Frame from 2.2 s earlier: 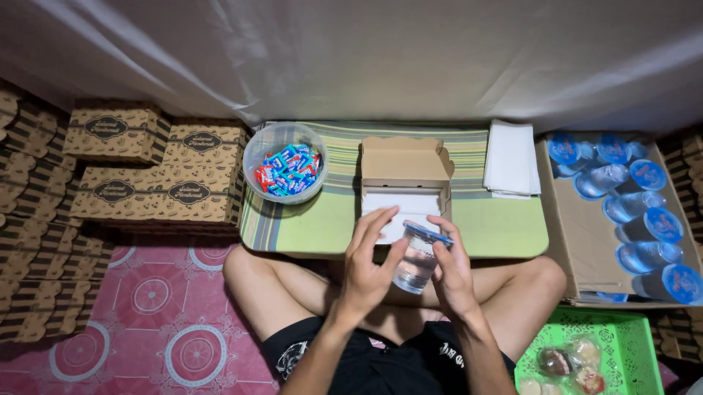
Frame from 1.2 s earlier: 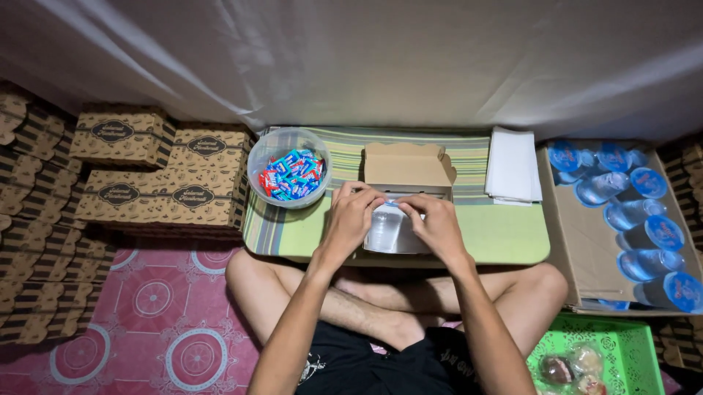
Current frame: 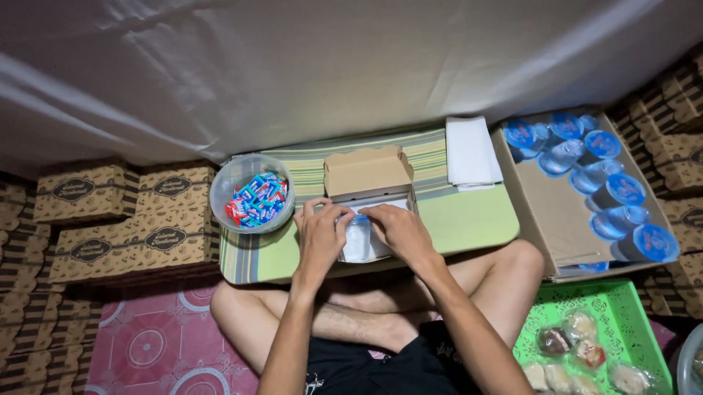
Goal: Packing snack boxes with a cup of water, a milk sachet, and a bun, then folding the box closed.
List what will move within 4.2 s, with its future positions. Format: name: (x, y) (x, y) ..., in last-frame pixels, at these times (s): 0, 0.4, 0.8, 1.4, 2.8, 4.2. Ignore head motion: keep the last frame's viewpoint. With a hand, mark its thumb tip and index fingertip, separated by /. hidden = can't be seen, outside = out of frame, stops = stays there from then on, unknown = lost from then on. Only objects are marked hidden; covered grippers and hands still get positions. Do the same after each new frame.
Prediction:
thin wrapped straw: hidden hidden hidden (562, 259) (387, 235) (383, 230)
left hand: (351, 215)/(352, 216) (330, 215)/(332, 206) (323, 233)/(324, 224) (328, 235)/(329, 227) (360, 238)/(359, 235) (356, 239)/(354, 233)
right hand: (376, 222)/(362, 214) (460, 218)/(452, 205) (576, 259)/(570, 247) (611, 249)/(610, 239) (418, 235)/(415, 226) (412, 233)/(413, 224)

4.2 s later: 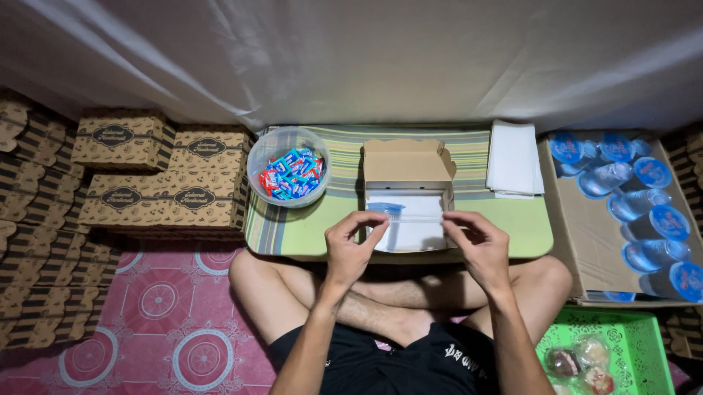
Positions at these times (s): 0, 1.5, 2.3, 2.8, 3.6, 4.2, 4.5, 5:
thin wrapped straw: (416, 218) (399, 196) hidden hidden hidden hidden hidden hidden
left hand: (389, 224)/(388, 217) (353, 214)/(358, 209) (352, 219)/(359, 211) (344, 224)/(348, 217) (350, 226)/(353, 219) (353, 225)/(355, 218) stops
right hand: (445, 226)/(447, 217) (421, 207)/(417, 203) (499, 251)/(504, 238) outside outside outside outside outside

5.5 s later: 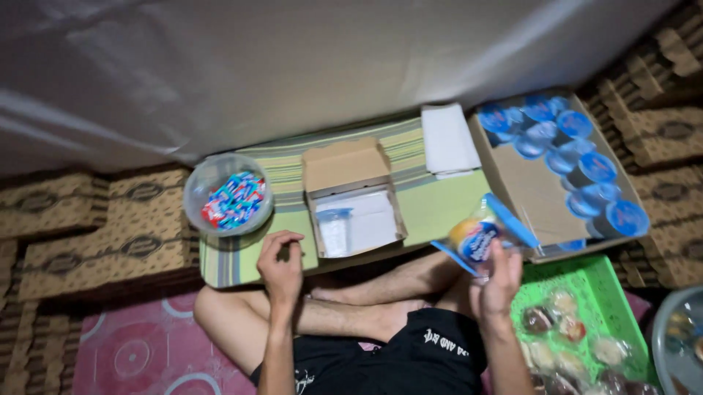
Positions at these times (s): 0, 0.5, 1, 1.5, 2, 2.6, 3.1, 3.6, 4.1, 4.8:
blue Susu Vanila packet: (482, 239) (374, 243) (365, 253) (360, 259) (357, 250) (360, 257) (361, 252) (350, 226) (357, 231) (374, 219)
left hand: (297, 245)/(303, 241) (349, 252)/(350, 234) (337, 248)/(335, 238) (336, 243)/(336, 236) (332, 235)/(333, 228) (334, 232)/(335, 234) (331, 230)/(327, 229) (333, 245)/(317, 224) (338, 255)/(321, 227) (351, 216)/(338, 181)
right hand: (498, 239)/(501, 238) (380, 234)/(386, 245) (383, 226)/(383, 220) (373, 230)/(364, 231) (371, 219)/(364, 216) (370, 223)/(366, 224) (378, 216)/(374, 219) (379, 245)/(379, 228) (388, 245)/(388, 220) (396, 217)/(396, 198)

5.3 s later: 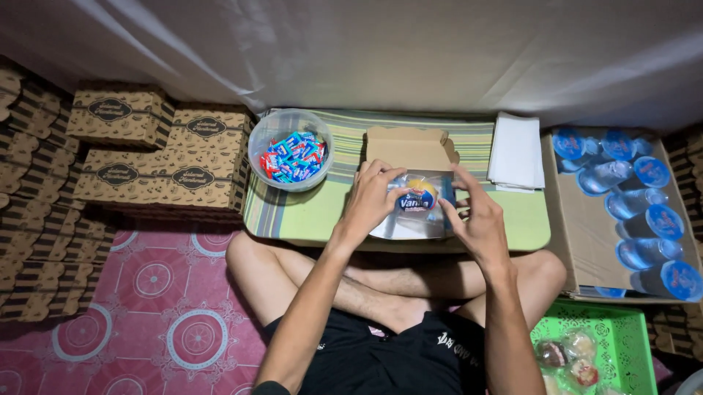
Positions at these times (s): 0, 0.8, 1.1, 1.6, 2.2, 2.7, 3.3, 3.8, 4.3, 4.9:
wrapped white bun with red dot: (525, 379) (525, 379) (525, 379) (525, 379) (525, 379) (525, 379) (525, 379) (533, 354) (588, 320) (503, 257)
left hand: (407, 190)/(405, 173) (415, 201)/(413, 188) (411, 208)/(412, 183) (413, 206)/(412, 182) (417, 212)/(412, 184) (338, 208)/(345, 201) (345, 205)/(348, 198) (343, 202)/(346, 201) (341, 206)/(343, 200) (348, 214)/(352, 214)
right hand: (444, 200)/(456, 163) (432, 208)/(426, 190) (433, 208)/(434, 191) (433, 209)/(436, 186) (431, 216)/(434, 191) (617, 305)/(616, 304) (551, 359)/(545, 348) (534, 357)/(535, 343) (610, 322)/(614, 325) (533, 244)/(528, 248)

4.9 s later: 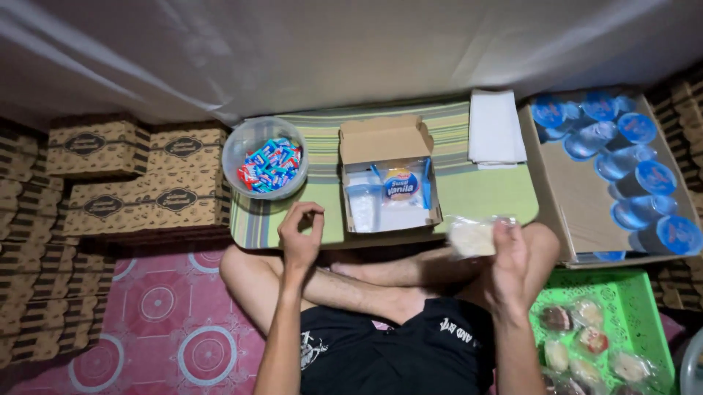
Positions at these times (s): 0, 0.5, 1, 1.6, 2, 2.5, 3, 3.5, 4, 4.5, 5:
wrapped white bun with red dot: (475, 237) (396, 231) (399, 234) (394, 244) (391, 235) (388, 228) (403, 228) (396, 233) (395, 232) (404, 235) (409, 214)
left hand: (321, 213)/(324, 213) (375, 238)/(376, 215) (394, 255)/(369, 213) (385, 229)/(388, 225) (361, 213)/(375, 215) (358, 209)/(371, 211) (386, 247)/(379, 222) (383, 237)/(379, 215) (385, 237)/(363, 199) (393, 256)/(387, 212) (388, 233)/(388, 195)
right hand: (503, 221)/(499, 225) (407, 254)/(415, 246) (421, 241)/(426, 214) (423, 222)/(415, 220) (432, 221)/(422, 209) (418, 236)/(416, 227) (427, 235)/(427, 225) (418, 245)/(422, 227) (407, 243)/(416, 207) (414, 246)/(424, 212) (426, 232)/(430, 192)

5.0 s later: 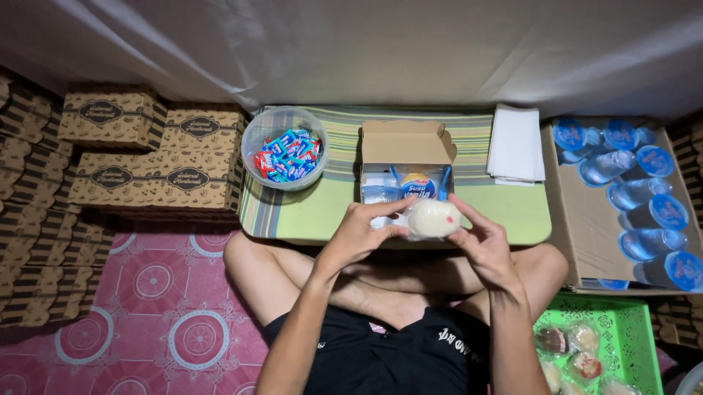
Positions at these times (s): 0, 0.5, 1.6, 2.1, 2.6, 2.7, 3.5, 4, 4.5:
wrapped white bun with red dot: (433, 218) (423, 204) (412, 219) (406, 220) stops
small blue-green wrapped candy: hidden hidden hidden hidden hidden hidden (396, 203) (402, 230) (399, 235)
left hand: (410, 235)/(414, 197) (398, 213)/(409, 190) (395, 223)/(403, 204) (343, 174)/(354, 167) (281, 155)/(276, 147) (275, 152)/(274, 148) (385, 206)/(386, 183) (408, 241)/(403, 226) (398, 243)/(399, 230)
right hand: (446, 238)/(454, 198) (435, 227)/(438, 187) (434, 233)/(426, 202) (473, 180)/(469, 174) (461, 189)/(459, 178) (461, 190)/(459, 180) (421, 210)/(420, 190) (409, 229)/(414, 221) (408, 240)/(413, 216)

